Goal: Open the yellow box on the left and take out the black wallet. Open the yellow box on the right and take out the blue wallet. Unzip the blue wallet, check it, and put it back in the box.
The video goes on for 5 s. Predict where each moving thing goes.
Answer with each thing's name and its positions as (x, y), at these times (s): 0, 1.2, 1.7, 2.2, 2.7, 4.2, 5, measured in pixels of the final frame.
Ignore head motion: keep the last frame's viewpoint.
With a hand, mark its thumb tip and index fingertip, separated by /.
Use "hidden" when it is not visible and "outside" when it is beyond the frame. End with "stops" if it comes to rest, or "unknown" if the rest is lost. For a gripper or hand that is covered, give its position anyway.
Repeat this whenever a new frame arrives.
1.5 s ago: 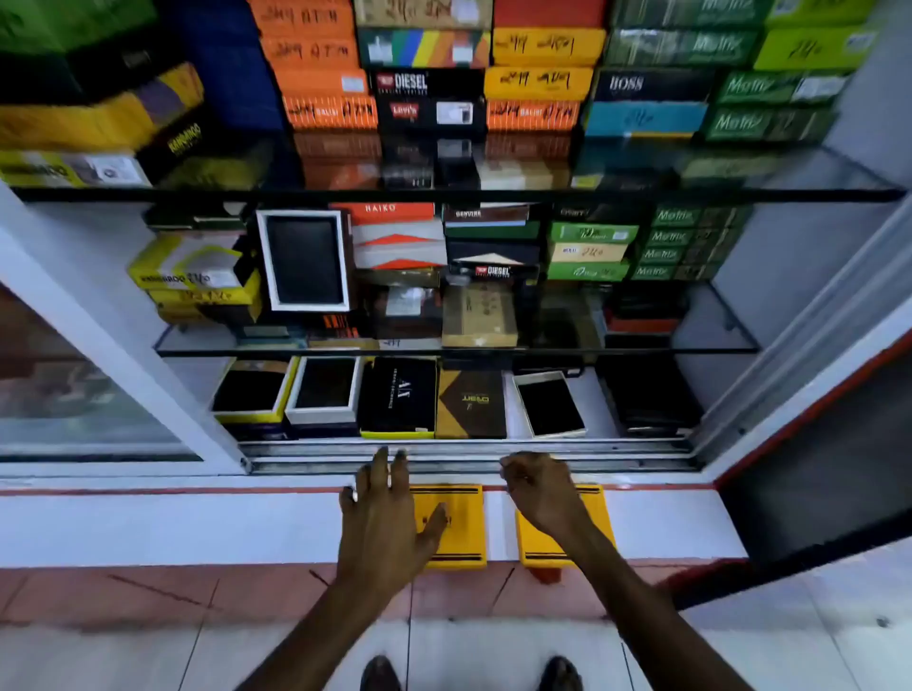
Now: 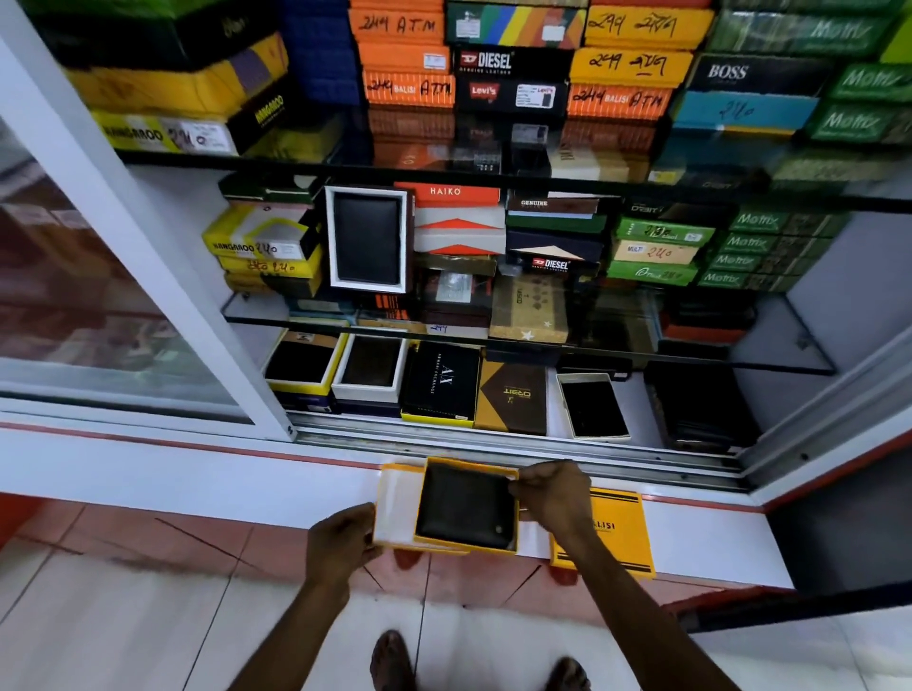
blue zip wallet: hidden hidden (612, 531) (605, 528) (594, 526) (554, 439) (601, 386)
yellow box tray: hidden hidden (635, 531) (625, 529) (611, 533) stops
yellow box lid: (603, 531) (615, 523) (584, 506) (584, 535) hidden hidden hidden
left hand: (373, 519)/(380, 514) (645, 498)/(597, 509) (605, 496)/(592, 509) (555, 533)/(558, 535) (564, 500)/(561, 517) (583, 406)/(578, 437) (572, 400)/(567, 400)
right hand: (514, 492)/(514, 487) (682, 493)/(639, 521) (668, 537)/(654, 539) (661, 538)/(660, 527) (614, 510)/(627, 518) (647, 432)/(643, 433) (689, 379)/(692, 365)

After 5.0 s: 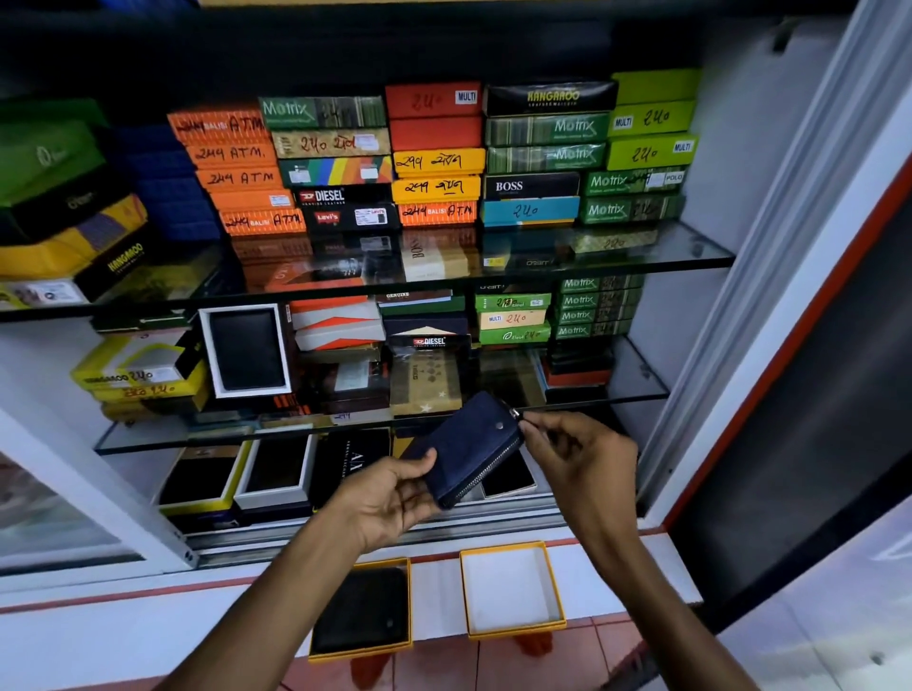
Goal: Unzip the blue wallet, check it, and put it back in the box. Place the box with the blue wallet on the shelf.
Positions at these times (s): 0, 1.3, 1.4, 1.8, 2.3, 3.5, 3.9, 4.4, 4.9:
blue zip wallet: (463, 449) (476, 473) (500, 489) (472, 448) (492, 508) (503, 495) (496, 344) (509, 327) (504, 331)
yellow box tray: (510, 590) (510, 590) (510, 590) (510, 590) (510, 590) (504, 493) (498, 342) (509, 323) (504, 329)
left hand: (445, 467)/(446, 467) (444, 469)/(467, 454) (468, 466)/(487, 460) (433, 438)/(443, 434) (449, 538)/(444, 511) (467, 494)/(448, 473) (465, 348)/(450, 325) (482, 341)/(459, 316) (340, 551)/(342, 546)
right hand: (525, 429)/(525, 417) (476, 412)/(470, 404) (458, 423)/(451, 417) (523, 419)/(498, 445) (544, 522)/(535, 491) (548, 486)/(551, 471) (538, 343)/(545, 320) (544, 338)/(558, 311) (415, 564)/(407, 562)

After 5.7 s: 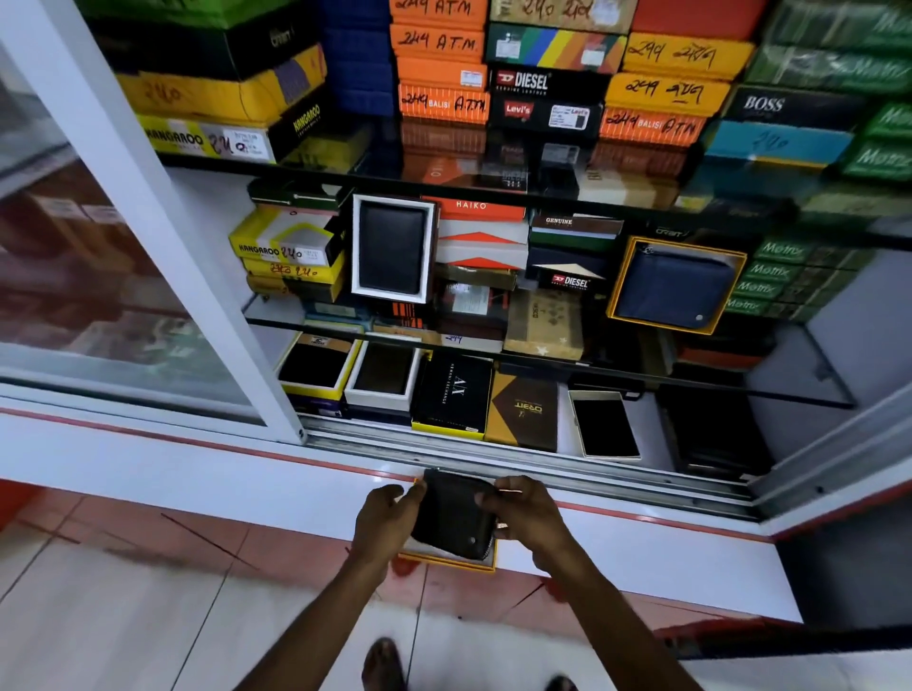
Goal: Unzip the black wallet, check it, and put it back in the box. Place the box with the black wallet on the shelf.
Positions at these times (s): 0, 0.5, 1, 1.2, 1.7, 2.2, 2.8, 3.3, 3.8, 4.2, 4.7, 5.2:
black zip wallet: (455, 514) (490, 500) (507, 438) (534, 423) (571, 394) (600, 363) (614, 457) (593, 420) (544, 449) (464, 494) (455, 521) (490, 411)
yellow box tray: (449, 539) (449, 539) (449, 539) (449, 539) (449, 539) (449, 539) (449, 539) (449, 539) (449, 539) (449, 539) (455, 524) (490, 411)
left hand: (421, 479)/(415, 495) (482, 448)/(494, 466) (482, 391)/(490, 415) (504, 400)/(500, 417) (536, 400)/(530, 409) (575, 379)/(574, 384) (582, 436)/(606, 426) (553, 401)/(556, 401) (486, 461)/(494, 453) (433, 498)/(427, 468) (433, 508)/(416, 498) (451, 417)/(436, 386)
right hand: (475, 497)/(489, 490) (533, 444)/(511, 409) (592, 452)/(599, 467) (620, 422)/(629, 442) (631, 415)/(623, 437) (629, 426)/(620, 417) (617, 372)/(603, 377) (658, 395)/(626, 426) (597, 459)/(598, 452) (505, 505)/(508, 483) (484, 536)/(496, 526) (540, 428)/(550, 406)

